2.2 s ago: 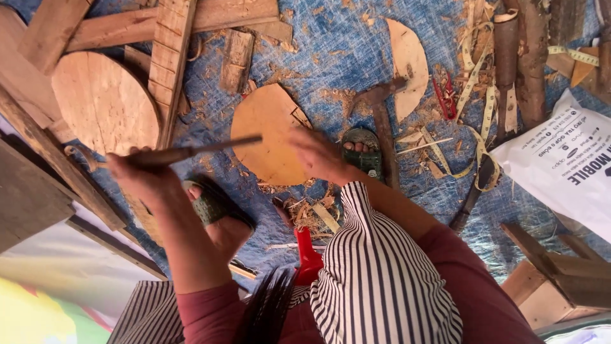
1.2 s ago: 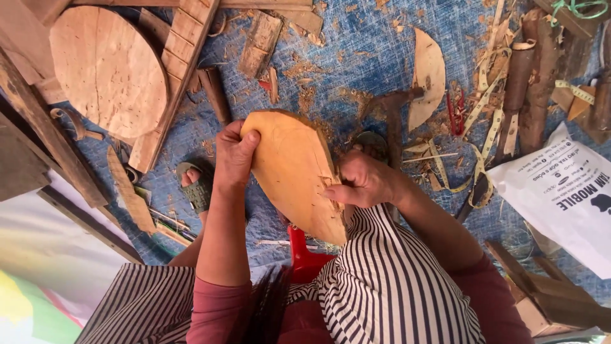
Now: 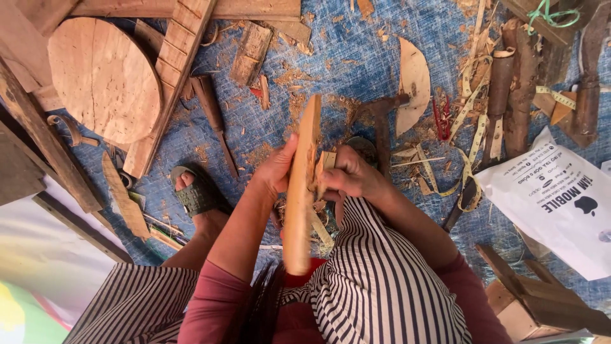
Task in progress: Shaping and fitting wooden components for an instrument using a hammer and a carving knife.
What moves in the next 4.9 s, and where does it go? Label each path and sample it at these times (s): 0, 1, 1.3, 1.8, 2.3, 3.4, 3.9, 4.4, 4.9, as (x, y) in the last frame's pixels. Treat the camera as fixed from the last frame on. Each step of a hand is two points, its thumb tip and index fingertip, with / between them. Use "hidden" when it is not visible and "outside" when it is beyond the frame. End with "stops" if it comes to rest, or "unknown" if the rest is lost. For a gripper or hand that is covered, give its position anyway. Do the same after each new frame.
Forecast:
large orange notched wooden disc: (302, 183) (331, 148) (336, 142) (341, 122) (345, 137) (291, 131) (305, 130) (326, 131) (302, 144)
claw hammer: (381, 132) (381, 132) (381, 132) (381, 132) (381, 132) (424, 181) stops
left hand: (299, 127)/(312, 149) (315, 174)/(310, 149) (312, 164)/(310, 158) (319, 167)/(315, 154) (310, 172)/(317, 159) (265, 133)/(246, 127) (262, 123)/(264, 125) (283, 131)/(288, 133) (278, 130)/(281, 133)
right hand: (319, 167)/(336, 179) (343, 130)/(353, 126) (340, 133)/(352, 125) (321, 164)/(334, 159) (358, 167)/(352, 181) (420, 185)/(439, 171) (350, 137)/(345, 140) (370, 131)/(363, 135) (339, 152)/(342, 149)

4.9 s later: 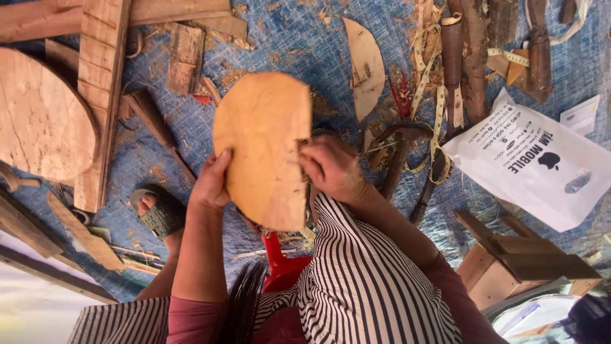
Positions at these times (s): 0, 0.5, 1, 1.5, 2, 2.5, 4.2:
large orange notched wooden disc: (264, 149) (263, 140) (201, 102) (225, 126) (220, 114) (218, 109) (225, 109)
pale crescent-shaped wooden piece: (365, 68) (365, 68) (365, 68) (331, 72) (279, 97) (278, 99) (292, 81)
wooden-handled chisel: (164, 137) (164, 137) (164, 137) (164, 137) (164, 137) (164, 137) (214, 85)
left hand: (233, 140)/(238, 142) (226, 146)/(222, 142) (184, 132)/(194, 125) (194, 148)/(191, 143) (190, 126)/(181, 120) (193, 119)/(167, 110) (221, 100)/(199, 61)
right hand: (302, 153)/(304, 150) (314, 137)/(316, 152) (347, 133)/(314, 126) (327, 109)/(351, 67) (299, 115)/(293, 90) (305, 113)/(299, 80) (306, 135)/(302, 125)

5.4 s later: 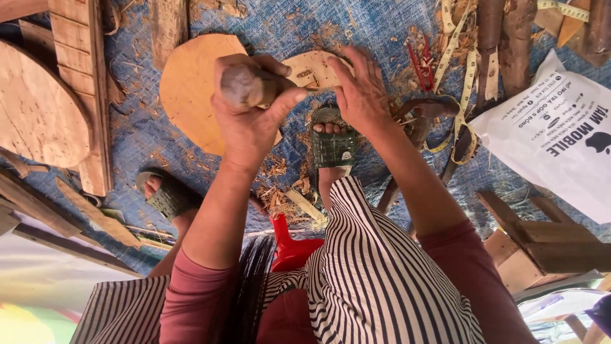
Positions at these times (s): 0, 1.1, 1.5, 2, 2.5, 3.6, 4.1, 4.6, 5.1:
pale crescent-shaped wooden piece: (313, 70) (309, 67) (302, 69) (304, 68) (303, 66) (301, 58) stops
wooden-handled chisel: (256, 87) (302, 107) (315, 121) (307, 117) (312, 120) (315, 122) (332, 115) (335, 110) (334, 108)
claw hammer: (417, 137) (417, 137) (417, 137) (417, 137) (417, 137) (432, 164) (395, 218) (389, 216) (404, 187)
left hand: (303, 95)/(264, 72) (341, 103)/(304, 87) (353, 116)/(310, 98) (345, 113)/(307, 100) (349, 107)/(336, 101) (349, 108)/(333, 113) (351, 119)/(350, 114) (357, 119)/(356, 107) (357, 119)/(353, 102)
right hand: (337, 87)/(331, 60) (336, 98)/(328, 76) (333, 103)/(325, 74) (335, 99)/(327, 75) (335, 98)/(328, 73) (418, 171)/(438, 147) (400, 264)/(412, 226) (405, 274)/(420, 219) (404, 237)/(420, 209)

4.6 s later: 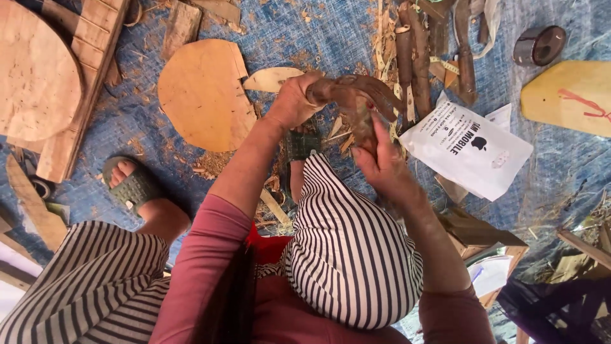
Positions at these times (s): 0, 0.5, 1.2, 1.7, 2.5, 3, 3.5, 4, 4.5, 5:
wooden-handled chisel: (313, 94) (312, 92) (311, 90) (312, 92) (312, 91) (313, 90) (315, 90) (289, 96) (235, 48) (243, 60)
claw hammer: (363, 129) (369, 129) (385, 140) (352, 150) (516, 224) (350, 141) (360, 132) (372, 126) (380, 106) (380, 106)
left hand: (328, 103)/(328, 93) (328, 103)/(325, 90) (328, 103)/(324, 93) (321, 99)/(320, 97) (315, 108)/(313, 81) (316, 105)/(312, 92) (319, 103)/(315, 90) (298, 100)/(303, 85) (247, 38)/(231, 37) (271, 56)/(258, 56)
right hand: (377, 165)/(382, 140) (370, 170)/(380, 147) (369, 175)/(396, 143) (357, 171)/(363, 146) (464, 207)/(474, 165) (351, 167)/(367, 127) (355, 161)/(376, 122) (367, 124)/(386, 108) (302, 89)/(300, 61) (305, 94)/(281, 67)

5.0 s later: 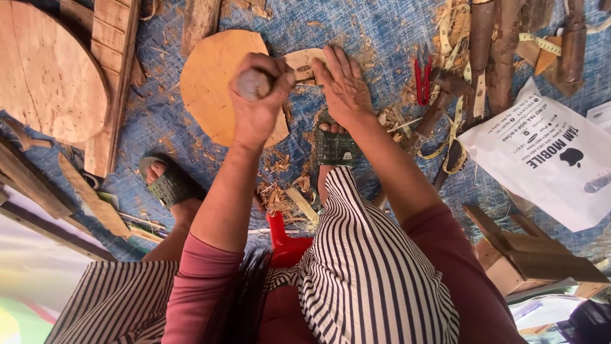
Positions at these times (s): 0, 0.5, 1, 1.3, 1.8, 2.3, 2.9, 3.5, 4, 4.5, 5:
wooden-handled chisel: (258, 82) (240, 98) (232, 87) (256, 91) (275, 92) (281, 93) (280, 95) (283, 98) (291, 103) (290, 112) (306, 113)
claw hammer: (432, 115) (432, 115) (432, 115) (432, 115) (432, 115) (432, 115) (432, 115) (432, 115) (432, 115) (432, 115) (424, 131)
left hand: (292, 73)/(276, 77) (244, 87)/(230, 93) (285, 65)/(265, 72) (296, 68)/(278, 75) (312, 71)/(296, 75) (319, 73)/(304, 77) (319, 74)/(303, 78) (323, 78)/(305, 83) (331, 85)/(314, 88) (332, 99)/(310, 102) (337, 105)/(314, 109)
right hand: (342, 90)/(315, 59) (337, 87)/(311, 59) (345, 94)/(311, 61) (343, 90)/(311, 59) (339, 93)/(311, 60) (337, 92)/(310, 62) (334, 91)/(311, 64) (332, 89)/(310, 63) (333, 90)/(310, 63) (374, 108)/(376, 77) (412, 129)/(438, 120)

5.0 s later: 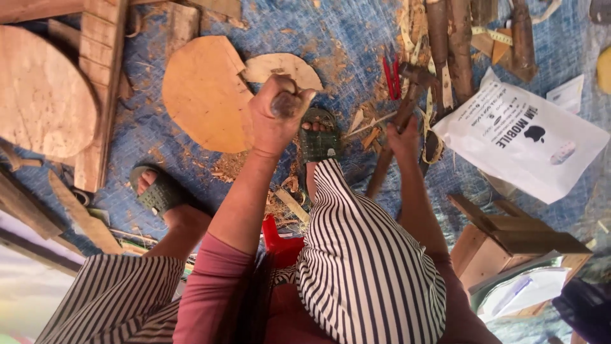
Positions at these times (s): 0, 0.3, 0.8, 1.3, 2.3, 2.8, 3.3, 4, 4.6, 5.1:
pale crescent-shaped wooden piece: (284, 70) (284, 70) (284, 70) (284, 70) (284, 70) (274, 83) (106, 92) outside outside outside
wooden-handled chisel: (284, 102) (272, 87) (294, 83) (289, 82) (209, 94) (208, 121) (175, 224) stops
claw hammer: (401, 122) (420, 146) (313, 166) (320, 154) (390, 144) (401, 131) hidden hidden hidden hidden
left hand: (310, 90)/(290, 94) (298, 79)/(279, 85) (310, 85)/(297, 89) (302, 86)/(293, 84) (147, 81)/(152, 91) (206, 98)/(181, 94) (108, 163)/(132, 165) outside outside outside/(53, 338)
right hand: (389, 121)/(413, 112) (394, 151)/(417, 129) (328, 181)/(345, 132) (330, 164)/(338, 129) (382, 127)/(388, 111) (284, 98)/(292, 71) (185, 125)/(198, 114) (27, 251)/(30, 180) (54, 303)/(35, 295) (98, 319)/(46, 287)

